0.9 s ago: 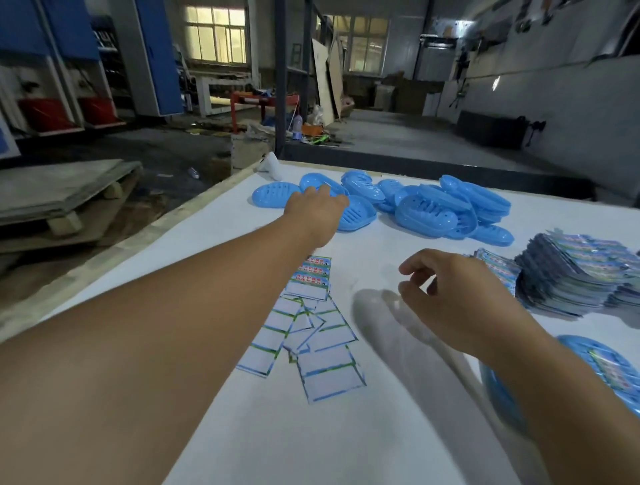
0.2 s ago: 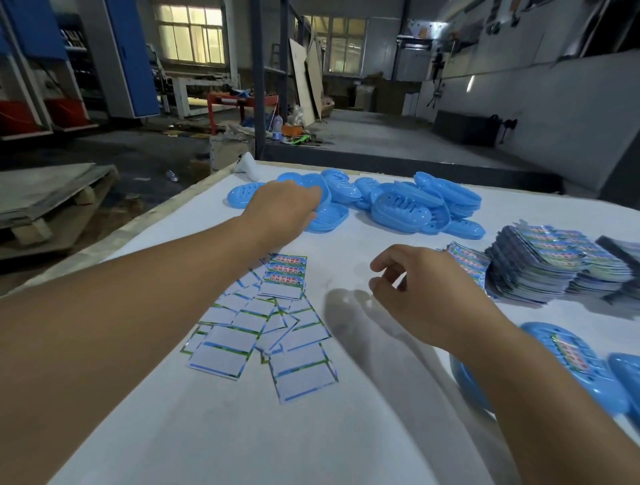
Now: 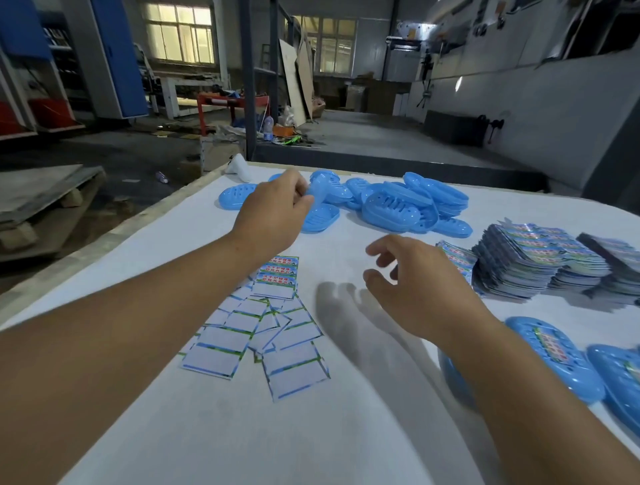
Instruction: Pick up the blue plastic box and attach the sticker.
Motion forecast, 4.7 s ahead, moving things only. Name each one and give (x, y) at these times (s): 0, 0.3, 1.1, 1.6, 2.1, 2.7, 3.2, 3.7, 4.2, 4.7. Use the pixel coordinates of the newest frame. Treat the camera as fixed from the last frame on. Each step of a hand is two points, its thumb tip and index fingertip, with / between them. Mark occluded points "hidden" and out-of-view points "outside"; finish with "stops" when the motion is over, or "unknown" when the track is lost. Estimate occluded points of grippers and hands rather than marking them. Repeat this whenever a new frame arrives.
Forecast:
blue plastic soap box: (311, 194) (345, 231) (351, 296) stops
sticker sheet with colorful labels: (276, 277) (277, 277) (278, 275) (283, 267) (347, 247) (350, 248) (348, 253) (346, 255) (322, 248) (304, 252)
small colorful label sticker: (275, 279) hidden hidden (286, 274) (347, 257) (350, 257) (347, 263) (347, 267) (353, 260) (372, 270)
left hand: (309, 193)/(305, 196) (316, 219)/(326, 224) (297, 274)/(263, 253) (281, 253)/(277, 237) (325, 239)/(320, 229) (332, 250)/(319, 229) (334, 259)/(323, 248) (339, 259)/(329, 253) (307, 241)/(299, 237) (282, 234)/(292, 242)
right hand: (367, 269)/(366, 248) (357, 261)/(373, 207) (349, 315)/(356, 273) (341, 310)/(355, 264) (361, 250)/(360, 240) (364, 246)/(363, 236) (346, 261)/(352, 273) (359, 268)/(350, 282) (374, 259)/(367, 276) (380, 261)/(371, 276)

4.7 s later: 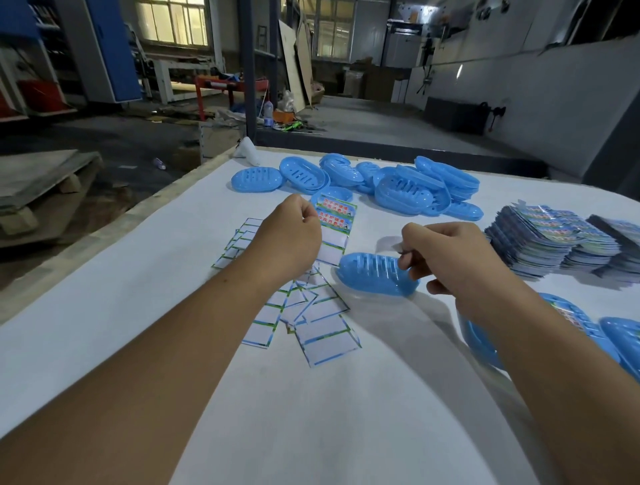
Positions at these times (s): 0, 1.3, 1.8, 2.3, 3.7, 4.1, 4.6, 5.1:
blue plastic soap box: (377, 274) (377, 274) (377, 274) (377, 274) (377, 274) (377, 274) (402, 306) (475, 324)
sticker sheet with colorful labels: (331, 230) hidden hidden (280, 256) (280, 256) hidden hidden hidden
small colorful label sticker: (399, 247) (374, 248) (377, 247) (380, 262) hidden (378, 264) (397, 287) (469, 311)
left hand: (306, 213)/(317, 220) (373, 227)/(366, 248) (364, 231)/(356, 251) (371, 254)/(361, 268) (380, 251)/(359, 249) (363, 231)/(352, 234) (364, 227)/(355, 231) (369, 237)/(362, 238)
right hand: (406, 239)/(396, 253) (382, 236)/(375, 256) (390, 238)/(392, 258) (383, 254)/(399, 274) (384, 253)/(406, 265) (390, 243)/(405, 249) (365, 295)/(386, 273) (437, 312)/(466, 305)

